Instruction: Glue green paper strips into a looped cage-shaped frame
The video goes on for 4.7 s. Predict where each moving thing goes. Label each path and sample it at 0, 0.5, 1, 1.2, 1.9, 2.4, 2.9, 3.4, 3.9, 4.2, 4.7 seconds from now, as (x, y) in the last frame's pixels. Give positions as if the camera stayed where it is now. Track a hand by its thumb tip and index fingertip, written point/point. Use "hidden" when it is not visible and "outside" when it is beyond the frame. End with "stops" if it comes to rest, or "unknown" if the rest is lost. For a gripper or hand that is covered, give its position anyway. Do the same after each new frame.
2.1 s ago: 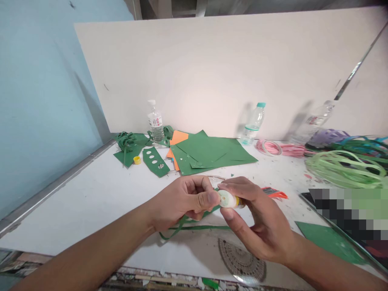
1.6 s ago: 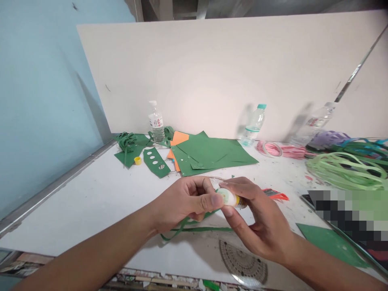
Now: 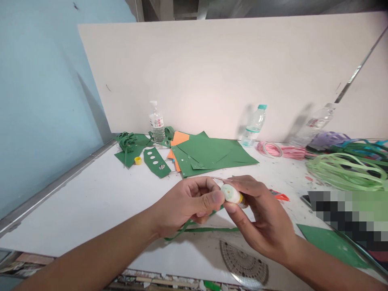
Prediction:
glue stick: (234, 195) (235, 195) (235, 196) (234, 196) (238, 179) (243, 178) hidden hidden hidden hidden hidden
green paper strip frame: (189, 225) (188, 224) (188, 221) (187, 223) (182, 228) (195, 221) (194, 219) (195, 216) (195, 211) (195, 214) (215, 199)
left hand: (231, 194)/(214, 205) (234, 194)/(212, 201) (233, 195)/(212, 201) (234, 196)/(215, 204) (218, 213)/(198, 224) (217, 187)/(207, 203) (224, 193)/(212, 205) (229, 193)/(213, 202) (208, 171)/(215, 183) (217, 184)/(215, 196) (214, 191)/(207, 207)
right hand: (227, 205)/(224, 187) (227, 203)/(224, 187) (226, 202)/(221, 188) (226, 204)/(224, 188) (230, 179)/(227, 170) (240, 180)/(236, 178) (227, 204)/(224, 201) (228, 198)/(231, 193) (225, 190)/(229, 191) (227, 183)/(230, 184) (225, 183)/(226, 184)

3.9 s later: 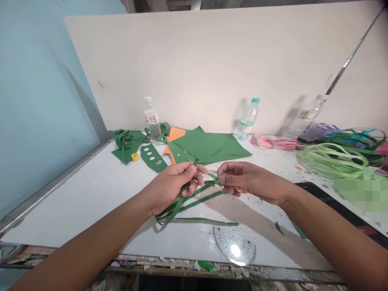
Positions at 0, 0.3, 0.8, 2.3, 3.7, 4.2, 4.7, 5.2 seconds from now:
green paper strip frame: (188, 200) (188, 203) (206, 189) (197, 185) stops
left hand: (199, 164)/(207, 174) (208, 175)/(206, 186) (205, 182)/(199, 196) (203, 183)/(192, 193) (206, 181)/(196, 193) (209, 179)/(200, 193) stops
right hand: (216, 180)/(220, 182) (216, 173)/(221, 175) (215, 173)/(217, 174) (211, 176)/(214, 173) stops

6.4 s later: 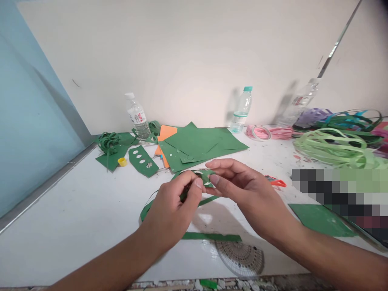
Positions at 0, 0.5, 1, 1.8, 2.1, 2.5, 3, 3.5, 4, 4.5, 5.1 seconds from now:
green paper strip frame: (203, 194) (204, 192) (182, 205) (181, 209) (181, 212) (181, 213) (182, 213) (183, 214) (182, 214) (181, 212) (179, 211)
left hand: (199, 180)/(191, 200) (198, 181)/(196, 204) (187, 160)/(195, 160) (204, 186)/(205, 177) (206, 186)/(202, 191) (204, 188)/(199, 199) (206, 186)/(202, 196) (203, 182)/(201, 194) (204, 183)/(198, 198) (204, 182)/(200, 195) (197, 173)/(188, 194)
right hand: (209, 175)/(208, 168) (206, 176)/(206, 167) (208, 172)/(201, 164) (208, 187)/(219, 191) (203, 196)/(215, 197) (204, 194)/(215, 198) (203, 196)/(213, 196) (202, 196)/(211, 196) (202, 195)/(212, 197) (205, 186)/(210, 193) (202, 185)/(206, 190)

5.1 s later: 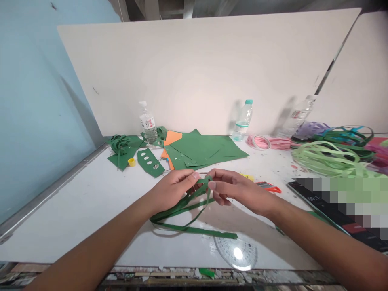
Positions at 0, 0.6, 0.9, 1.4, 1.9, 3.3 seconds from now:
left hand: (201, 173)/(192, 191) (196, 167)/(195, 193) (191, 161)/(192, 189) (200, 185)/(197, 189) (197, 181)/(191, 183) (190, 167)/(190, 177)
right hand: (205, 184)/(208, 189) (216, 174)/(216, 179) (213, 173)/(217, 178) (211, 171)/(216, 177) (209, 174)/(213, 180) (214, 219)/(216, 222)

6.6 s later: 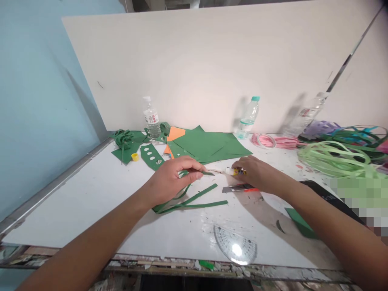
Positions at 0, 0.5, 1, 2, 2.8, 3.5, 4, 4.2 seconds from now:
glue stick: (236, 171) (220, 176) (220, 176) (221, 177) (219, 184) (220, 184) (222, 186) (223, 189)
green paper strip frame: (184, 196) (183, 198) (181, 197) (187, 199) (189, 207) (195, 208) stops
left hand: (203, 174)/(205, 175) (204, 175)/(208, 168) (202, 161)/(200, 180) (207, 169)/(204, 188) (215, 176)/(206, 196) (215, 174)/(207, 197) (217, 177)/(207, 202) (217, 179)/(207, 201)
right hand: (236, 172)/(234, 172) (216, 181)/(219, 175) unknown

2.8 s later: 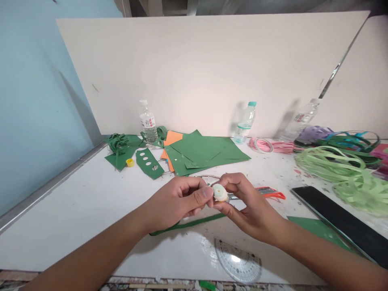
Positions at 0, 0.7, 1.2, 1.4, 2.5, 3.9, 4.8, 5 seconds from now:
glue stick: (221, 194) (221, 194) (223, 197) (224, 200) stops
green paper strip frame: (188, 221) (195, 223) (197, 222) (196, 222) (188, 226) stops
left hand: (216, 186)/(207, 208) (217, 184)/(208, 210) (219, 188)/(208, 215) (219, 191)/(208, 215) (217, 190)/(208, 216) (213, 188)/(204, 215) (217, 194)/(208, 219) (215, 193)/(208, 218)
right hand: (217, 203)/(220, 192) (216, 206)/(213, 190) (218, 209)/(215, 196) (219, 210)/(216, 198) (218, 207)/(216, 197) (218, 214)/(216, 201) (218, 209)/(216, 197) (218, 209)/(215, 197)

